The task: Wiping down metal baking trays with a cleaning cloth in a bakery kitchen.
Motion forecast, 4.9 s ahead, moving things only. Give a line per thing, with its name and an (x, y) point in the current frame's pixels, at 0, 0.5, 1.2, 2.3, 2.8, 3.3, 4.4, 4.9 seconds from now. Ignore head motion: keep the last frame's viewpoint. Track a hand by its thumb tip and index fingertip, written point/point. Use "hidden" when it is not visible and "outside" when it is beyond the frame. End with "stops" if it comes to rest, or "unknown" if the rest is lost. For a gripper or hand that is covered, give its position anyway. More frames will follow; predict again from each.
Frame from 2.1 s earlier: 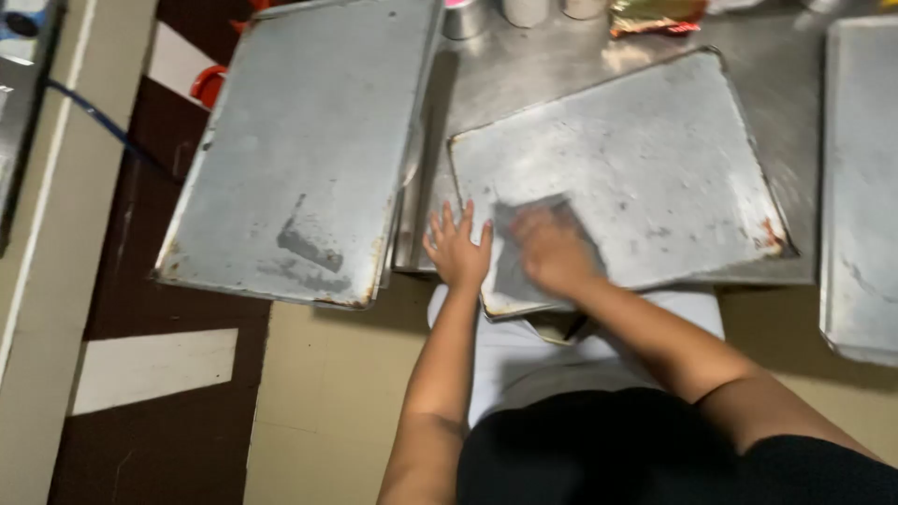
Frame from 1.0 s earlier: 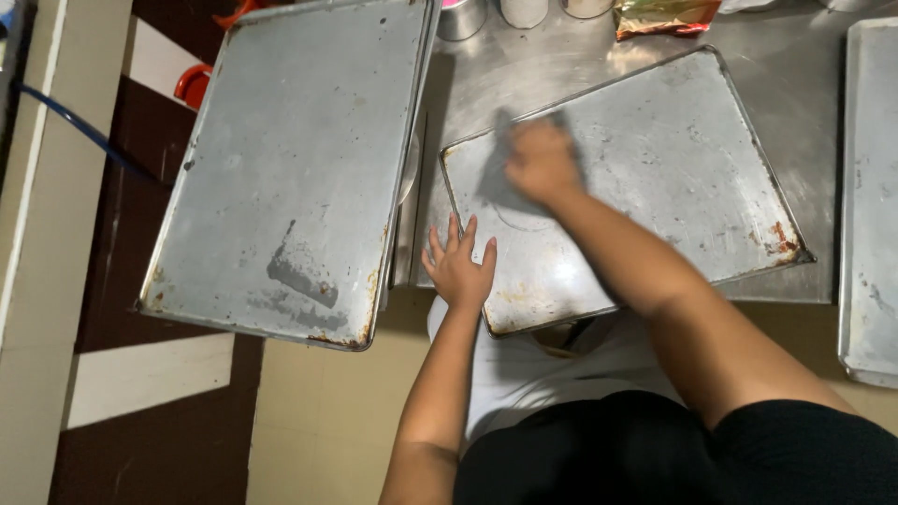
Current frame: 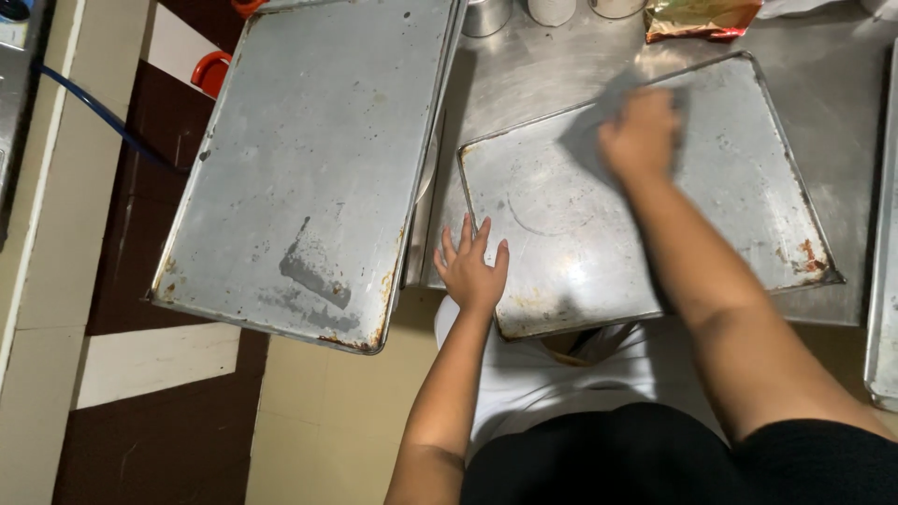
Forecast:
gray cleaning cloth: (620, 133) (494, 177) (678, 104) (660, 268) (716, 276) (678, 254) (656, 249) (654, 248)
metal baking tray with a curved scratch: (643, 196) (651, 190) (636, 185) (629, 202) (617, 212) (656, 207) stops
left hand: (505, 244)/(490, 221) (503, 241)/(487, 226) (498, 237)/(484, 216) (488, 234)/(480, 213) (491, 235)/(485, 213) (566, 278)/(567, 263) (627, 260)/(623, 255) (618, 266)/(608, 264)
right hand: (608, 126)/(627, 95) (471, 185)/(469, 151) (656, 98)/(688, 64) (637, 304)/(629, 235) (681, 266)/(698, 224) (630, 274)/(649, 216) (651, 226)/(647, 226) (647, 226)/(643, 224)

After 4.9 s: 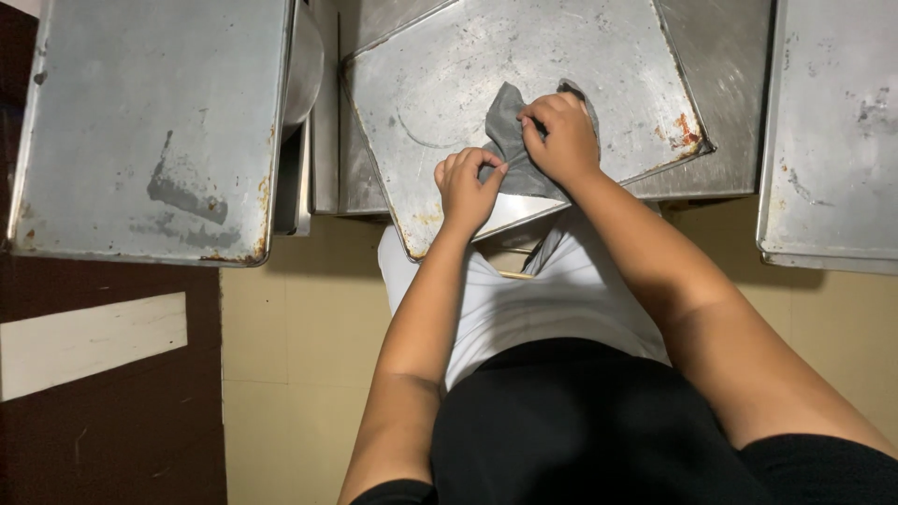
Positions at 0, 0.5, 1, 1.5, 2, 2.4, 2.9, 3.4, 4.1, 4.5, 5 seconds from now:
gray cleaning cloth: (536, 143) (551, 129) (461, 198) (461, 203) (610, 134) (569, 27) (390, 129) (542, 72) (413, 201) (509, 120) (527, 110)
metal baking tray with a curved scratch: (522, 98) (512, 103) (517, 117) (516, 113) (509, 102) (514, 114) (504, 103) (487, 112) (502, 102) (496, 103) (490, 105)
left hand: (507, 169)/(497, 168) (413, 184)/(398, 155) (398, 178)/(375, 142) (373, 164)/(348, 134) (388, 169)/(347, 135) (400, 176)/(364, 141) (370, 172)/(341, 142) (355, 168)/(341, 141) (356, 173)/(347, 147) (351, 165)/(341, 139) (349, 167)/(342, 145)
right hand: (526, 121)/(523, 120) (524, 132)/(525, 92) (436, 217)/(432, 168) (440, 230)/(434, 189) (569, 125)/(602, 79) (524, 7)/outside (363, 151)/(352, 110) (516, 61)/(532, 14) (389, 237)/(371, 183) (482, 131)/(487, 87) (492, 118)/(504, 62)

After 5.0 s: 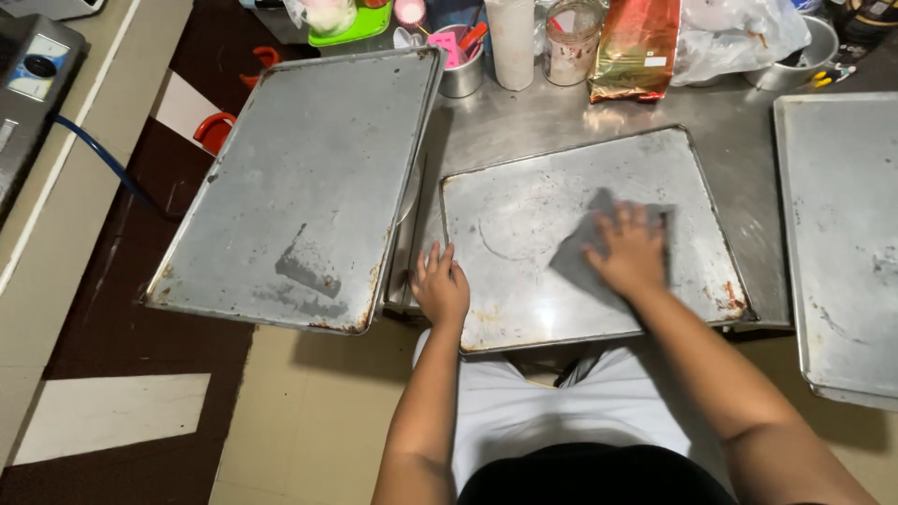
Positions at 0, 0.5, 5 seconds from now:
gray cleaning cloth: (613, 250) (504, 304) (546, 286)
metal baking tray with a curved scratch: (589, 238) (588, 231) (527, 271)
left hand: (454, 264)/(453, 247) (449, 261)/(449, 242) (469, 283)/(468, 264)
right hand: (583, 250)/(599, 211) (475, 332)/(471, 283) (528, 296)/(527, 257)

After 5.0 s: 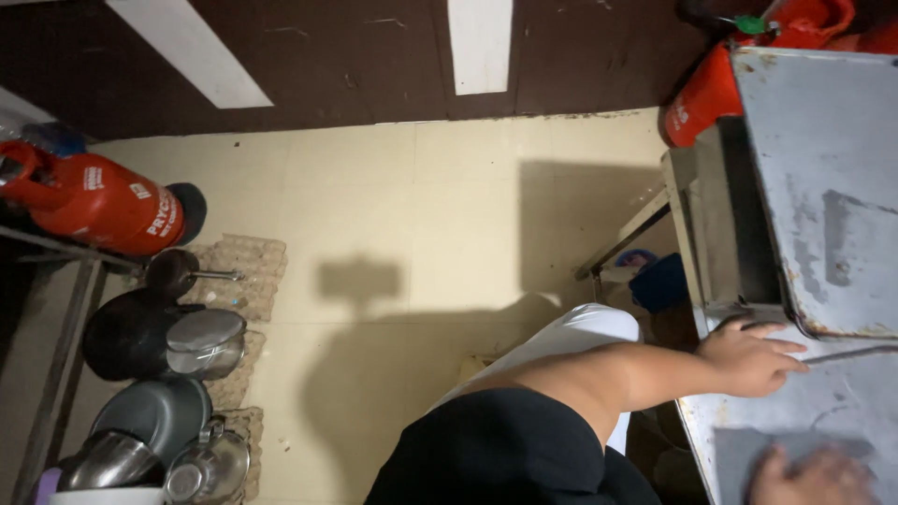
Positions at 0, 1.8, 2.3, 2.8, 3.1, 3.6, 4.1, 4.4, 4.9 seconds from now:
gray cleaning cloth: (786, 466) (762, 428) (769, 436) (777, 443) (782, 448) outside outside (878, 442) outside
metal baking tray with a curved scratch: (828, 456) (813, 442) (819, 464) outside outside (890, 502) outside outside outside
left hand: (781, 377)/(807, 373) (774, 379)/(803, 373) (784, 387)/(814, 384) (791, 386)/(819, 381) (802, 372)/(832, 371) (808, 335)/(831, 336) (813, 345)/(842, 349) (812, 348)/(837, 344) (808, 341)/(834, 338)
right hand: (766, 443)/(821, 442) (769, 406)/(798, 407) unknown

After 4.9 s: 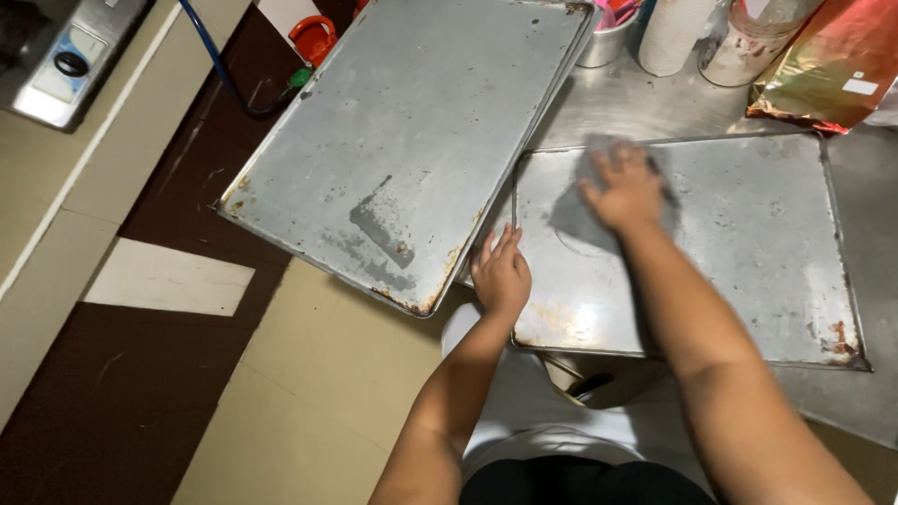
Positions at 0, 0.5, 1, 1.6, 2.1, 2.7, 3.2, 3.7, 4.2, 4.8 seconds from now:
gray cleaning cloth: (615, 196) (803, 229) (695, 313) (698, 277) (717, 329) (772, 284) (681, 325) (756, 292) (665, 334) (607, 318)
metal baking tray with a curved scratch: (679, 250) (690, 266) (690, 258) (689, 234) (687, 232) (696, 231) (689, 253) (702, 240) (685, 270) (698, 266)
left hand: (515, 252)/(519, 231) (525, 246)/(524, 226) (523, 242)/(521, 223) (573, 260)/(579, 227) (574, 261)/(573, 226) (568, 316)/(576, 277) (581, 344)/(588, 283) (526, 307)/(548, 258) (612, 347)/(608, 290) (542, 276)/(530, 241)
right hand: (579, 185)/(596, 149) (769, 198)/(812, 174) (643, 298)/(670, 258) (655, 260)/(699, 218) (653, 324)/(688, 280) (718, 266)/(750, 228) (625, 330)/(643, 285) (704, 265)/(739, 231) (633, 323)/(639, 283) (579, 317)/(574, 280)

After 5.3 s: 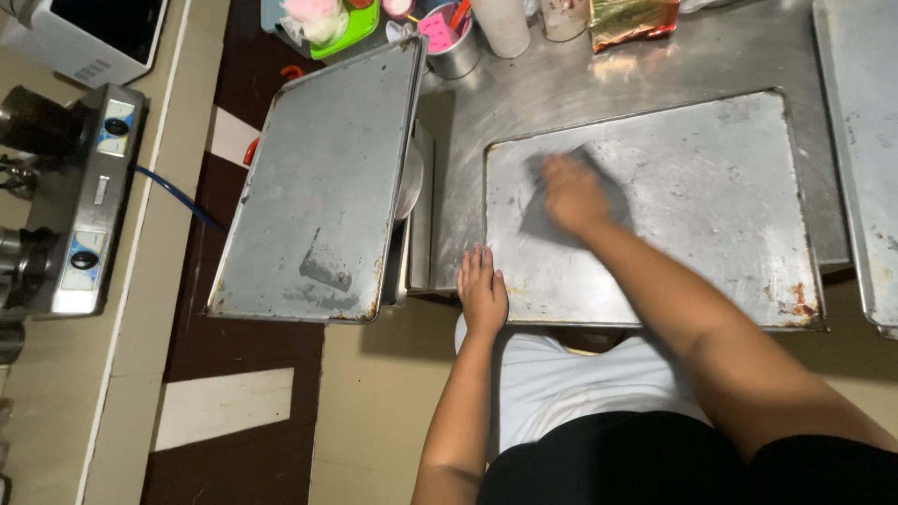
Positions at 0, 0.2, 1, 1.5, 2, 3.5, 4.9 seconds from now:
gray cleaning cloth: (575, 196) (649, 163) (578, 280) (666, 198) (739, 263) (674, 250) (670, 247)
metal baking tray with a curved scratch: (648, 213) (651, 213) (660, 227) (624, 230) (621, 277) (231, 188) (292, 201)
left hand: (498, 275)/(488, 249) (499, 270)/(491, 247) (500, 262)/(500, 240) (475, 283)/(473, 261) (469, 316)/(457, 308) (257, 374)/(260, 351) (275, 321)/(287, 319)
right hand: (555, 187)/(549, 161) (630, 145)/(635, 116) (539, 288)/(531, 251) (615, 199)/(628, 157) (694, 249)/(715, 208) (691, 217)/(692, 235) (687, 220)/(690, 233)

